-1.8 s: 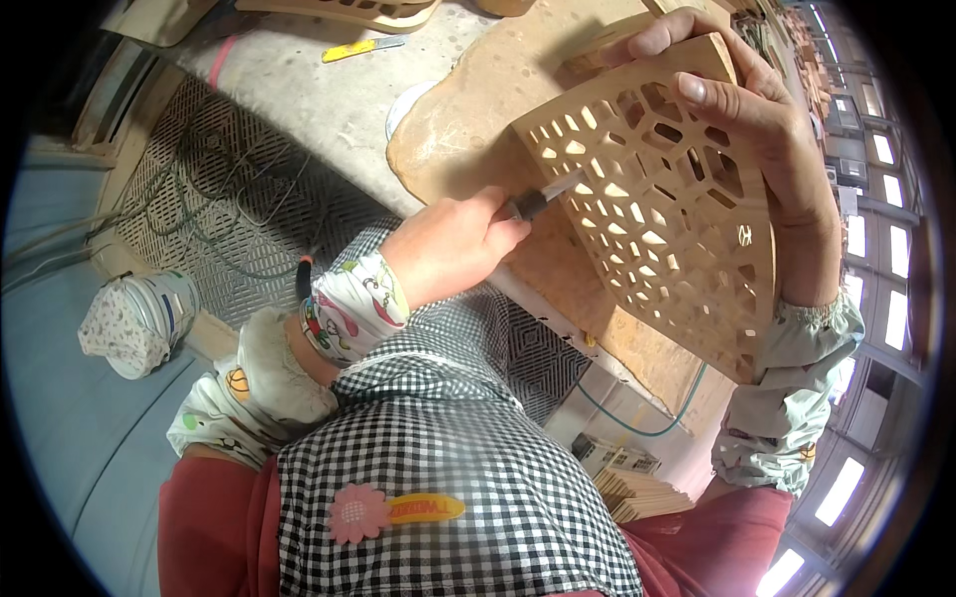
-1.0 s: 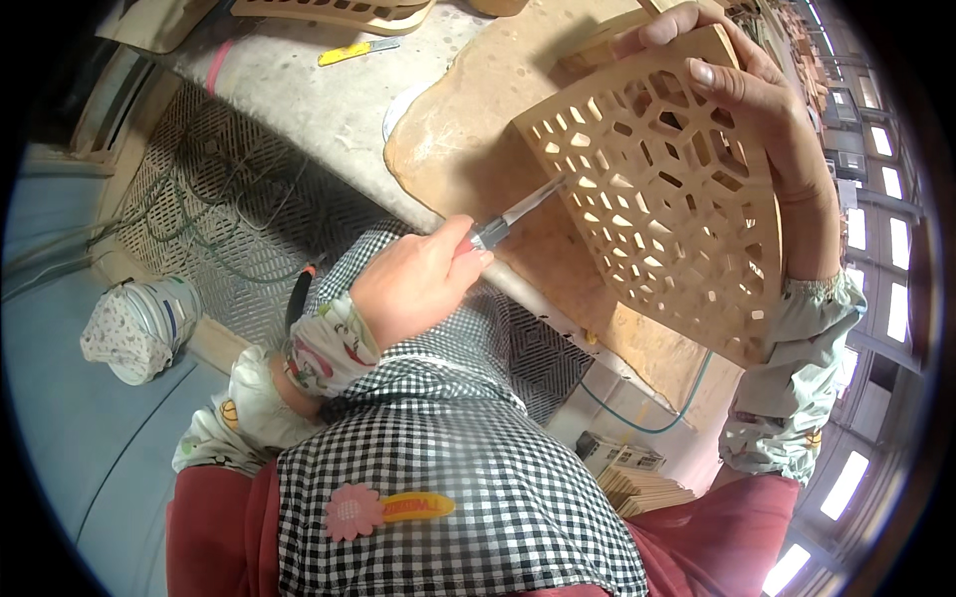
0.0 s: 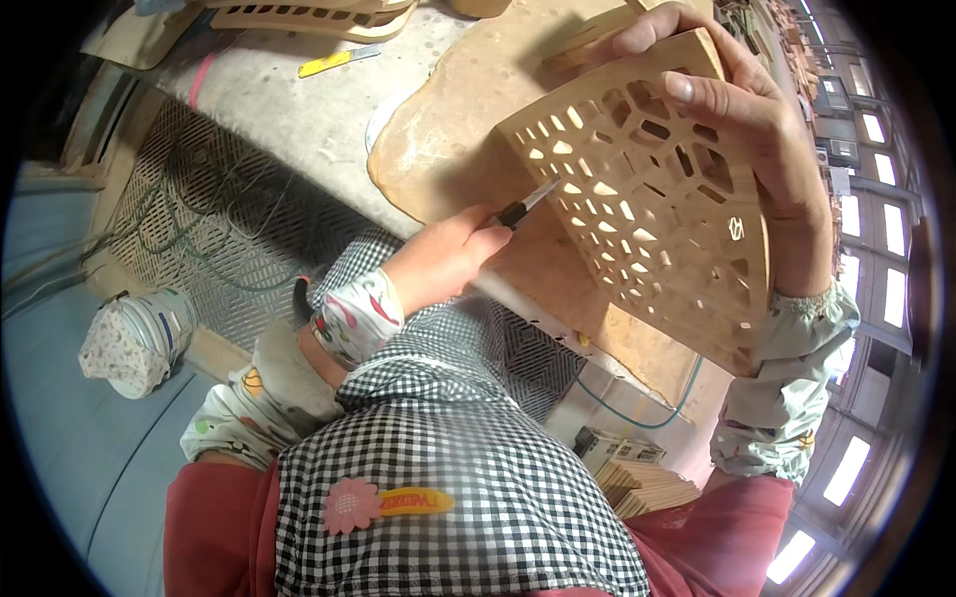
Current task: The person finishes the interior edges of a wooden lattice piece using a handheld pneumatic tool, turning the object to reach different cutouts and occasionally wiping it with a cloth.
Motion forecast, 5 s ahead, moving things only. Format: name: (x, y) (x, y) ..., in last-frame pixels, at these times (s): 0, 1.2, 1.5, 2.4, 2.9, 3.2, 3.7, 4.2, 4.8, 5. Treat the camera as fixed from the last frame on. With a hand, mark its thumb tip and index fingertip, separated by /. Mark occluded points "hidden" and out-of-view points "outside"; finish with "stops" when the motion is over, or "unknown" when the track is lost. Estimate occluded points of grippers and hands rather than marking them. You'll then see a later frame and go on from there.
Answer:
wooden lattice panel: (653, 197) (661, 216) (668, 218) (674, 222) (652, 227) (663, 222) (651, 213) (647, 222) (658, 221) (656, 224)
red and black pneumatic filing tool: (508, 218) (457, 265) (514, 224) (538, 325) (585, 318) (587, 333) (597, 360) (611, 345) (576, 357) (595, 355)
left hand: (501, 229)/(487, 228) (455, 303)/(442, 251) (509, 247)/(491, 210) (514, 366)/(528, 297) (573, 347)/(572, 290) (571, 348)/(565, 357) (574, 377)/(569, 381) (601, 365)/(585, 367) (558, 388)/(548, 354) (572, 386)/(562, 346)
right hand: (665, 85)/(642, 46) (747, 311)/(741, 343) (756, 311)/(748, 348) (737, 329)/(732, 354) (701, 344)/(716, 375) (711, 334)/(722, 367) (703, 337)/(711, 373) (709, 335)/(715, 368) (740, 316)/(730, 354) (732, 320)/(725, 360)

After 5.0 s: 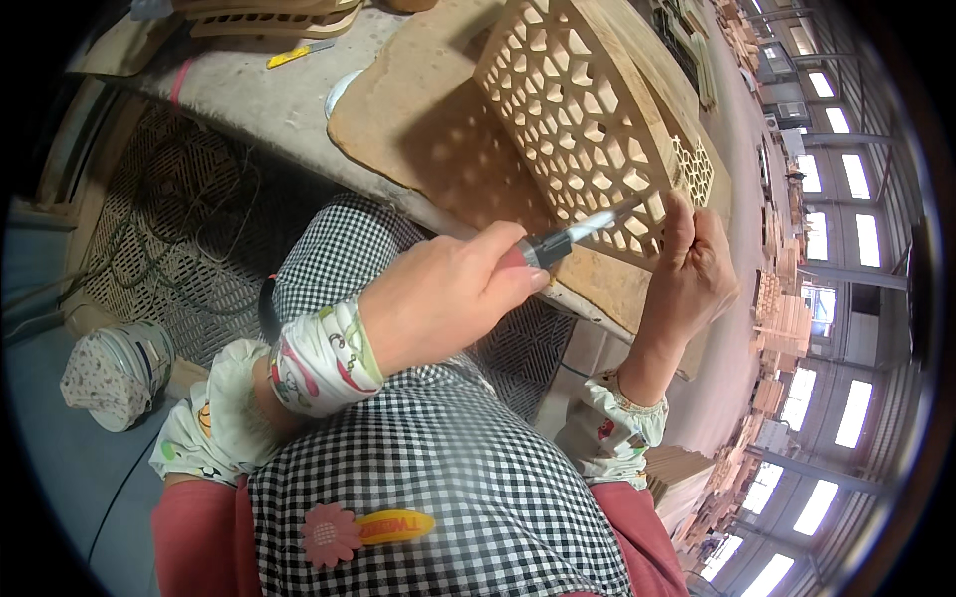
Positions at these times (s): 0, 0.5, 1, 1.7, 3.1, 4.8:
wooden lattice panel: (574, 127) (573, 130) (575, 135) (575, 130) (528, 110) (551, 114)
red and black pneumatic filing tool: (544, 249) (557, 244) (551, 231) (557, 230) (504, 218) (503, 226)
left hand: (527, 278)/(511, 253) (544, 258)/(530, 281) (538, 249)/(515, 240) (545, 253)/(520, 239) (492, 240)/(467, 228) (491, 222)/(489, 253)
right hand: (669, 192)/(678, 242) (668, 194)/(680, 249) (668, 187)/(681, 243) (676, 191)/(673, 213) (620, 154)/(664, 202) (624, 178)/(628, 196)

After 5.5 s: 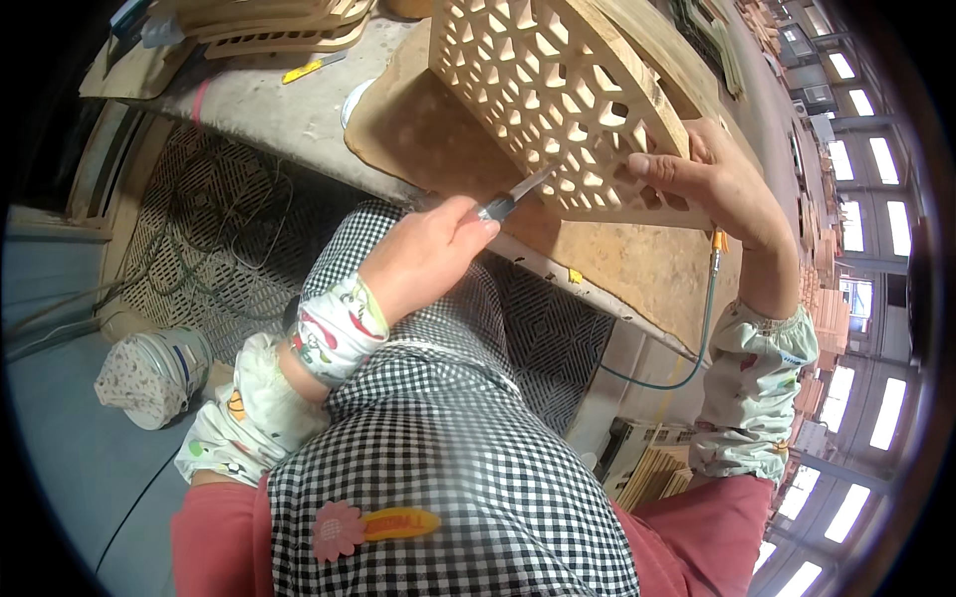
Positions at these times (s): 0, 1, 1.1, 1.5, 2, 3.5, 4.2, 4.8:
wooden lattice panel: (556, 101) (564, 102) (563, 103) (579, 101) (571, 105) (552, 105) (553, 96) (565, 104)
red and black pneumatic filing tool: (493, 210) (517, 193) (518, 193) (487, 216) (512, 200) (479, 214) (496, 192) (461, 224)
left hand: (484, 223)/(471, 217) (509, 197)/(487, 222) (513, 204)/(486, 204) (480, 232)/(459, 220) (506, 209)/(486, 220) (473, 228)/(449, 229) (488, 194)/(479, 228) (456, 238)/(438, 236)
right hand: (626, 164)/(644, 176) (644, 153)/(655, 168) (642, 153)/(654, 171) (656, 139)/(657, 156) (657, 143)/(657, 157) (644, 150)/(644, 154) (645, 139)/(654, 158) (659, 136)/(655, 142)

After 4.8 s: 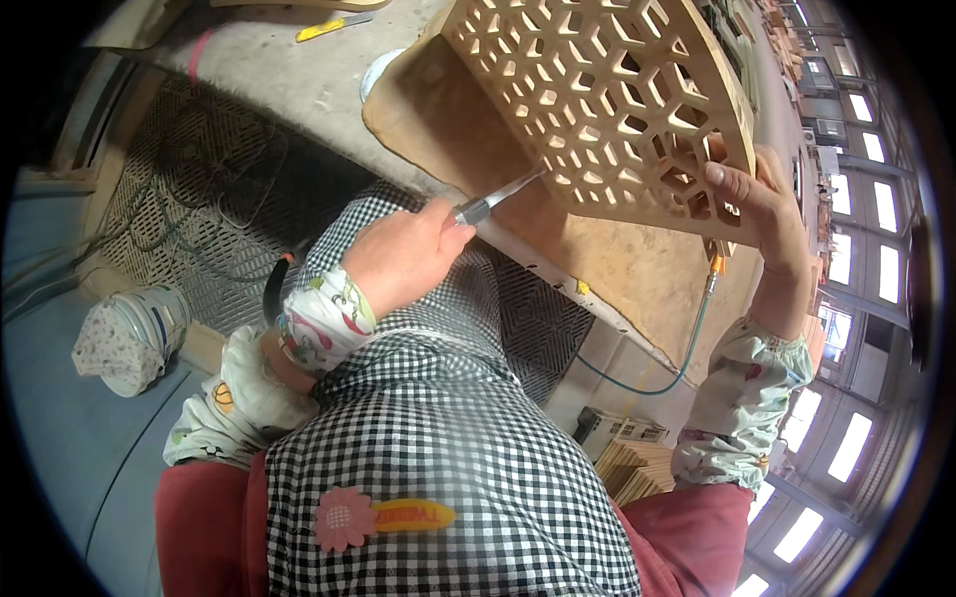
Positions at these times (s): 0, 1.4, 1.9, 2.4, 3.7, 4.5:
wooden lattice panel: (609, 107) (611, 101) (599, 87) (606, 86) (591, 78) (570, 67)
red and black pneumatic filing tool: (469, 213) (464, 221) (509, 171) (479, 211) (511, 174) (525, 192)
left hand: (464, 229)/(442, 223) (458, 240)/(431, 240) (502, 193)/(477, 186) (470, 233)/(439, 227) (496, 193)/(471, 193) (506, 219)/(476, 206)
right hand: (705, 163)/(692, 165) (706, 171)/(696, 189) (692, 193)/(684, 197) (683, 177)/(683, 197) (677, 185)/(681, 197) (648, 217)/(656, 198)

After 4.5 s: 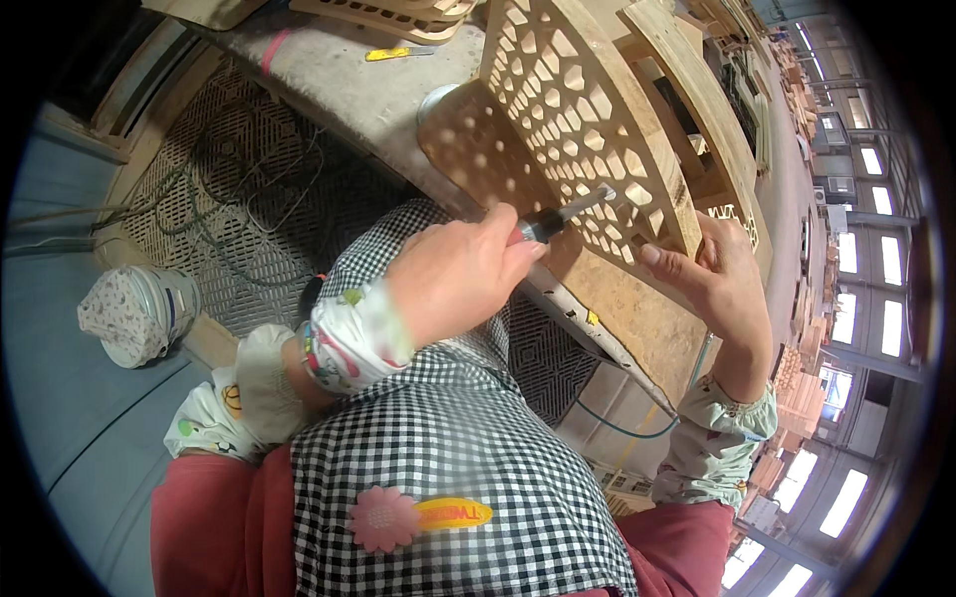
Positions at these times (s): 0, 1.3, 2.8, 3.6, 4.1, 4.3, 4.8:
wooden lattice panel: (586, 127) (583, 122) (622, 121) (628, 126) (603, 129) (609, 133) (616, 134)
red and black pneumatic filing tool: (539, 228) (538, 235) (486, 231) (526, 275) (591, 251) (595, 258) (607, 273)
left hand: (522, 249)/(498, 237) (520, 260)/(491, 246) (476, 256)/(464, 237) (507, 324)/(505, 254) (575, 287)/(569, 229) (580, 288)/(569, 240) (591, 302)/(585, 249)
right hand: (638, 254)/(649, 241) (631, 242)/(640, 225) (668, 208)/(699, 163) (663, 238)/(675, 222) (627, 250)/(644, 236) (641, 252)/(647, 242) (640, 251)/(656, 239)

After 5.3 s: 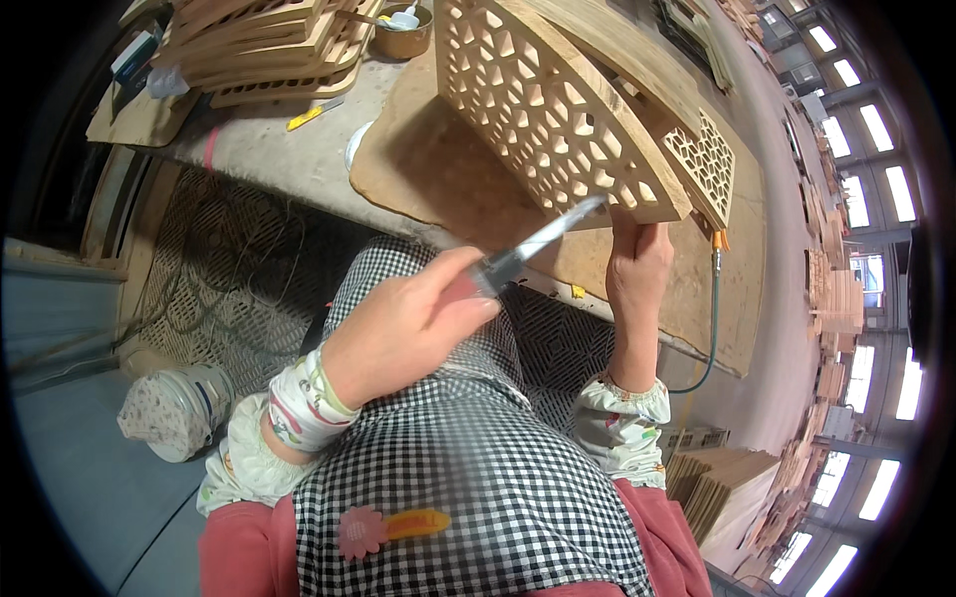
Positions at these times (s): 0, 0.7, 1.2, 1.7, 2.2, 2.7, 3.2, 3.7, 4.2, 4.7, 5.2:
wooden lattice panel: (550, 113) (558, 118) (546, 125) (547, 139) (546, 140) (564, 132) (561, 131) (554, 141) (554, 127) (541, 134) (553, 138)
red and black pneumatic filing tool: (493, 273) (511, 259) (539, 247) (551, 259) (566, 252) (555, 245) (503, 271) (548, 247) (486, 276) (541, 249) (538, 258)
left hand: (483, 310)/(478, 259) (502, 292)/(493, 254) (529, 283)/(508, 238) (540, 277)/(534, 283) (555, 273)/(546, 263) (543, 272)/(534, 250) (488, 294)/(495, 281) (535, 272)/(521, 250) (479, 307)/(476, 272) (532, 277)/(509, 255) (531, 266)/(523, 290)
right hand: (622, 207)/(630, 187) (622, 209)/(632, 187) (588, 221)/(595, 206) (597, 235)/(591, 222) (596, 236)/(589, 221) (599, 225)/(604, 212) (598, 222)/(605, 206) (595, 231)/(600, 213) (663, 195)/(675, 179) (641, 210)/(650, 195) (658, 207)/(662, 192)

